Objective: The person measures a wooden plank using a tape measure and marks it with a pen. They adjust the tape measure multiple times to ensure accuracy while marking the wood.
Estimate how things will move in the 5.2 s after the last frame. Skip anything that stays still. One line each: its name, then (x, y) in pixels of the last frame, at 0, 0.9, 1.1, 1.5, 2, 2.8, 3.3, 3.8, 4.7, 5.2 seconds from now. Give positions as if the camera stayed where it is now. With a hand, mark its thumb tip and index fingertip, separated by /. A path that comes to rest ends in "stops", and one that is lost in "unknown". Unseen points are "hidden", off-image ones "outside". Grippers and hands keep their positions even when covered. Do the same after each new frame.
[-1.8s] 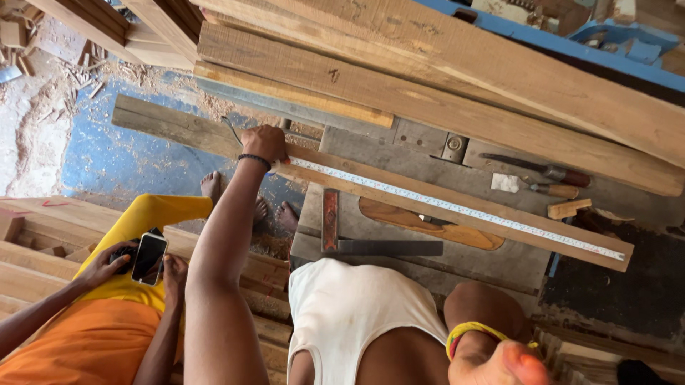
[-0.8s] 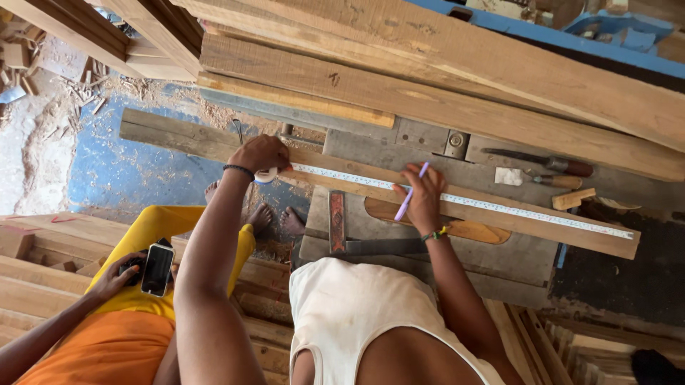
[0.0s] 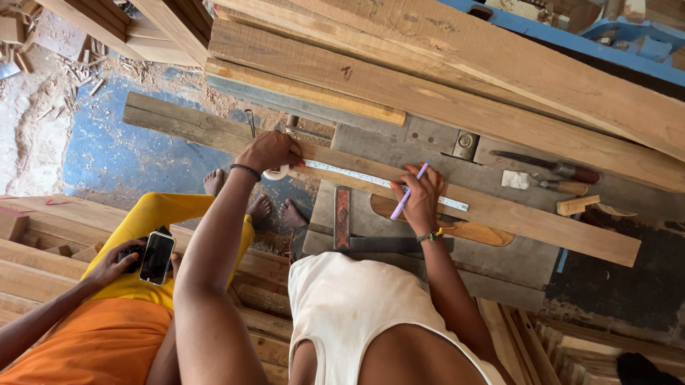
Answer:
white tape measure: (353, 175) (344, 171) stops
purple pen: (409, 192) (396, 187) (400, 188) (416, 193) (401, 186) (397, 186) stops
left hand: (302, 162)/(298, 161) (321, 161)/(319, 161) (319, 162)/(317, 163) (312, 162)/(309, 161) stops
right hand: (391, 185)/(401, 183) (378, 182)/(387, 181) (381, 185)/(391, 180) (398, 187)/(406, 185) (384, 180)/(392, 179) (378, 181)/(388, 179) stops

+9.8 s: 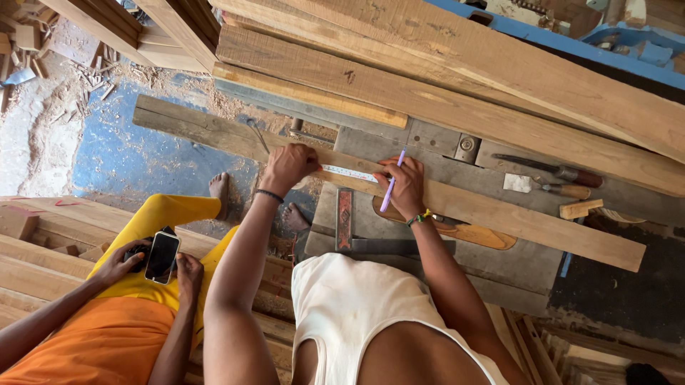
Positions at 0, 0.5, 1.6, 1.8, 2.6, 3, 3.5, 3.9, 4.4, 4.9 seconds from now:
purple pen: (393, 181) (394, 182) (395, 182) (396, 182) (409, 184) (434, 190) (428, 189) (411, 186) stops
right hand: (374, 176)/(385, 176) (375, 176)/(386, 178) (376, 177)/(387, 178) (376, 178)/(388, 178) (396, 171)/(398, 167) (427, 172)/(423, 165) (417, 172)/(416, 168) (384, 184)/(399, 164) (381, 184)/(394, 167) (380, 184)/(394, 168)

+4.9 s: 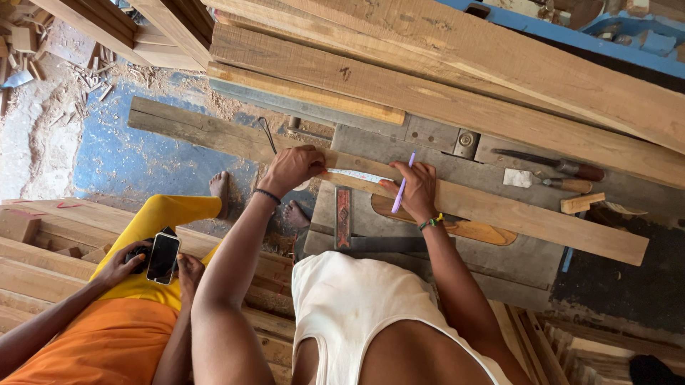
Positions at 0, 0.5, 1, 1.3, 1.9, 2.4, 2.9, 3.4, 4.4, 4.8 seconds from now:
purple pen: (404, 183) (403, 183) (404, 184) (412, 185) (409, 187) (408, 189) (406, 187) (405, 187) (429, 186) (433, 201)
right hand: (378, 183)/(392, 166) (377, 182)/(391, 166) (380, 181)/(392, 167) (390, 176)/(398, 165) (386, 181)/(395, 169) (387, 185)/(394, 180) (386, 183)/(393, 181) (385, 183)/(396, 179) (422, 175)/(417, 159) (438, 197)/(422, 172)

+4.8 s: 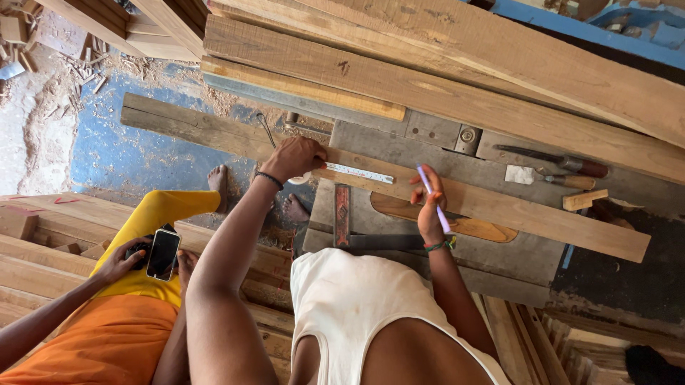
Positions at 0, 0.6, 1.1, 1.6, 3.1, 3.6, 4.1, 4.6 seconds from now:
right hand: (438, 195)/(423, 168) (403, 184)/(402, 177) (400, 186)/(401, 183) stops

